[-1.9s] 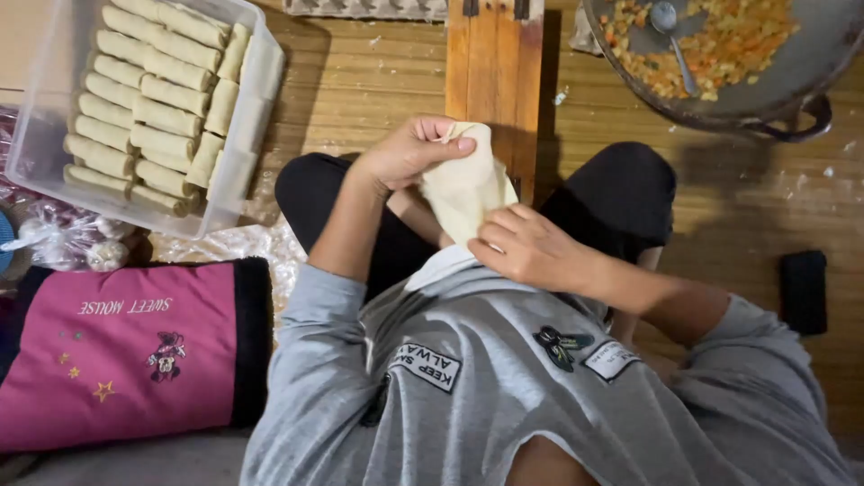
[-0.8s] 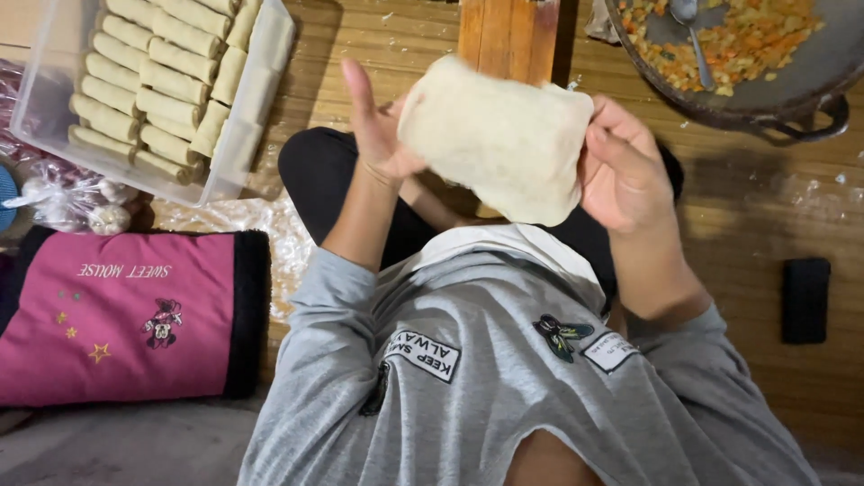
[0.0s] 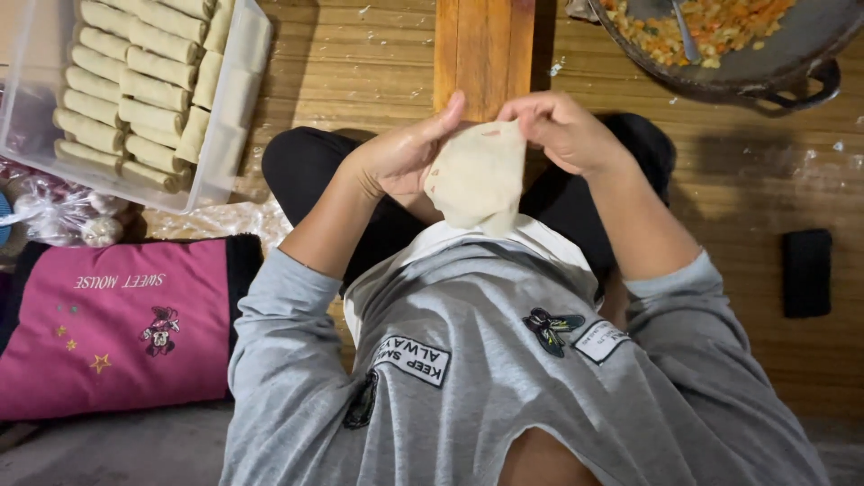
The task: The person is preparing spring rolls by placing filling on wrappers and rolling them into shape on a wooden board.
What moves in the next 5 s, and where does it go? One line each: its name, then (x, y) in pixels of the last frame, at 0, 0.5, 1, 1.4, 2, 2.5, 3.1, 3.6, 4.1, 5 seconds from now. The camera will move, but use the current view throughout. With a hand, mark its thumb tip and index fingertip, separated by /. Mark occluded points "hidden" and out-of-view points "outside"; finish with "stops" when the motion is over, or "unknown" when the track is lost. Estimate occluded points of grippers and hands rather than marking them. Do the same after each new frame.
thin pale spring roll wrapper: (478, 175) (489, 142) (511, 115) (509, 70) (496, 40) (499, 71) (520, 70) stops
metal spoon: (682, 23) (682, 23) (682, 23) (682, 23) (682, 23) (682, 23) outside outside outside (577, 83)
left hand: (453, 99)/(496, 149) (440, 161)/(447, 161) (454, 105)/(461, 100) (460, 57)/(460, 29) (455, 88)/(463, 60) (480, 148)/(460, 96) (458, 96)/(442, 67) (468, 82)/(449, 63) (466, 90)/(450, 71) (464, 111)/(457, 81)
right hand: (518, 121)/(501, 136) (525, 129)/(531, 126) (552, 119)/(560, 104) (569, 56)/(559, 40) (538, 91)/(530, 70) (540, 140)/(534, 104) (727, 43)/(740, 37) outside outside (586, 99)/(573, 89)

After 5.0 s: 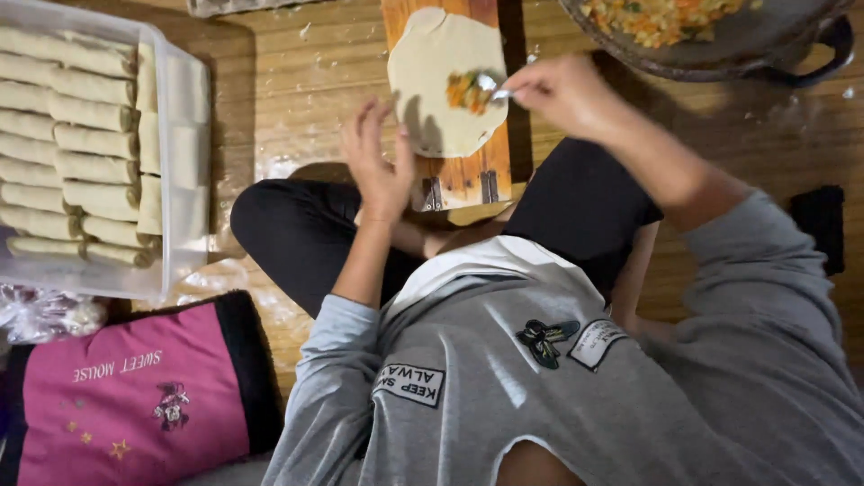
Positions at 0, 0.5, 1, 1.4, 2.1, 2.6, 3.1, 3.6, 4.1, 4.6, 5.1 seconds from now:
metal spoon: (499, 90) (484, 116) (564, 74) (643, 33) stops
left hand: (404, 133)/(389, 107) (463, 123)/(457, 111) (420, 120)/(432, 96) (426, 129)/(431, 113) (438, 149)/(441, 112) (439, 152)/(435, 111) (426, 143)/(424, 118) (444, 166)/(443, 158) (444, 163)/(445, 163) (445, 165)/(441, 147) (443, 151)/(428, 133)
right hand: (525, 95)/(510, 88) (518, 117)/(519, 119) unknown

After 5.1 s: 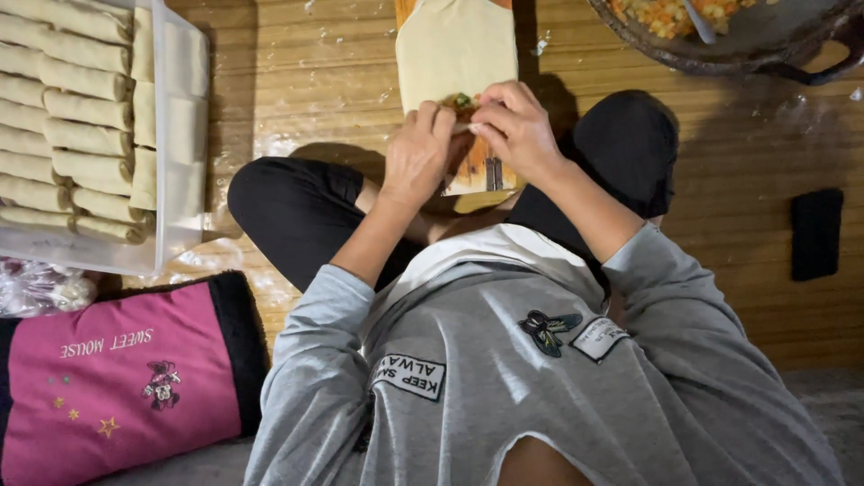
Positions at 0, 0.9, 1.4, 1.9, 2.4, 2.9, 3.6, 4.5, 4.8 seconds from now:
thin pale spring roll wrapper: (456, 58) (459, 53) (460, 55) (459, 57) (440, 53) (436, 51) (429, 47) (434, 50) (442, 50)
left hand: (457, 133)/(444, 113) (426, 94)/(426, 90) (492, 148)/(479, 92) (483, 138)/(485, 97) (466, 129)/(464, 88) (468, 124)/(456, 86) (394, 108)/(395, 107) (448, 112)/(434, 82) (459, 104)/(435, 76)
right hand: (476, 125)/(478, 122) (483, 89)/(486, 72) (492, 89)/(488, 70) (500, 158)/(496, 136) (480, 165)/(502, 122) (500, 160)/(506, 117) (415, 105)/(418, 113) (435, 46)/(433, 16) (471, 29)/(469, 17)

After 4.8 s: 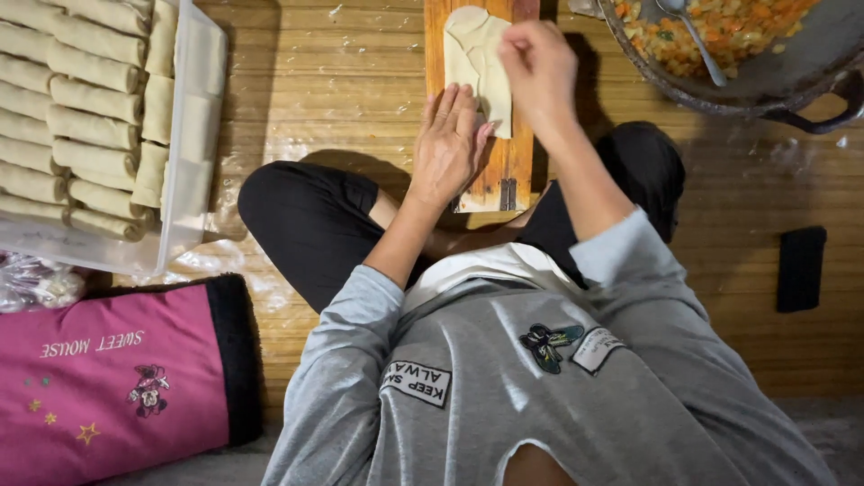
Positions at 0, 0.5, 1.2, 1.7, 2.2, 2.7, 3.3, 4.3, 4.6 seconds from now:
thin pale spring roll wrapper: (477, 70) (489, 72) (498, 63) (496, 52) (499, 51) (512, 27) (495, 85) (478, 115) (444, 136)
left hand: (489, 122)/(468, 94) (489, 145)/(482, 113) (482, 98)/(490, 83) (474, 55)/(462, 51) (480, 79)/(489, 33) (520, 61)/outside (480, 63)/(470, 70) (463, 78)/(456, 38) (433, 141)/(421, 130)
right hand: (506, 52)/(506, 41) (493, 148)/(499, 122) (520, 88)/(519, 92) (522, 63)/(519, 58) (521, 71)/(520, 31) (513, 51)/(523, 13) (515, 72)/(515, 63) (489, 115)/(478, 92) (461, 135)/(453, 119)

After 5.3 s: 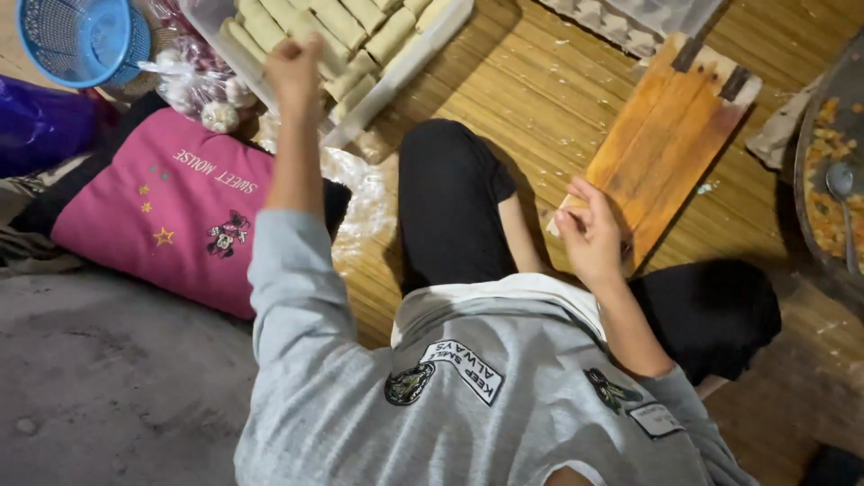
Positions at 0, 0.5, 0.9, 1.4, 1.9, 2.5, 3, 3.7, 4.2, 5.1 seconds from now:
thin pale spring roll wrapper: (321, 47) (299, 55) hidden hidden hidden hidden hidden hidden hidden hidden
thin pale spring roll wrapper: hidden hidden hidden outside outside outside outside (751, 23) (776, 159) (686, 265)
left hand: (314, 39)/(317, 47) (292, 40)/(284, 51) (309, 45)/(300, 63) (575, 18)/outside (604, 10)/outside (598, 6)/outside (597, 6)/outside (727, 71)/(730, 4) (723, 167)/(736, 158) (644, 256)/(664, 245)
right hand: (561, 221)/(576, 183) (559, 222)/(574, 186) (590, 241)/(604, 206) (710, 69)/(711, 58) outside outside outside unknown

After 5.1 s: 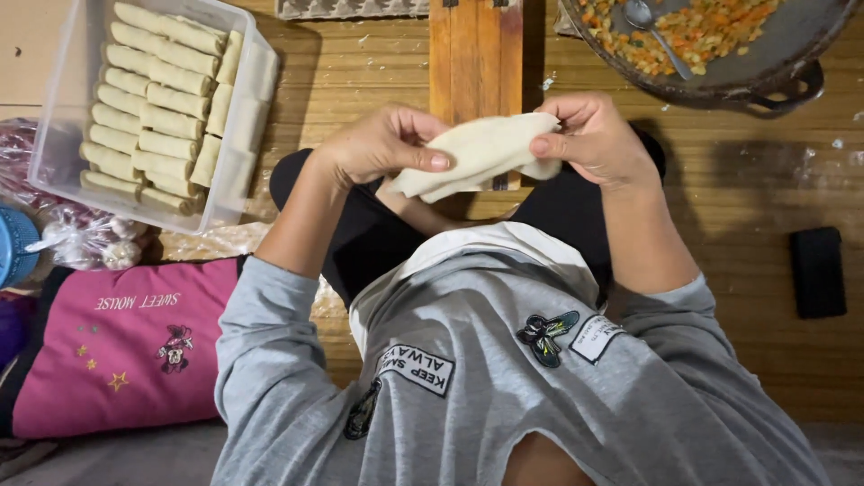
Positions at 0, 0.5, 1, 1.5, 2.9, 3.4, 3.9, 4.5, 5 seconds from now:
thin pale spring roll wrapper: (482, 153) (488, 138) (487, 93) (476, 29) (494, 84) stops
metal spoon: (655, 34) (655, 34) (655, 34) (655, 34) (695, 11) outside outside outside outside
left hand: (442, 167)/(457, 147) (448, 126)/(454, 111) (440, 73)/(442, 61) (435, 62)/(452, 37) (485, 148)/(469, 95) stops
right hand: (537, 149)/(536, 136) (530, 135)/(540, 130) (535, 79)/(528, 64) (527, 54)/(518, 41) (691, 32)/(713, 39) outside (674, 10)/(673, 6) (681, 16)/(672, 9) (677, 13)/(663, 1)

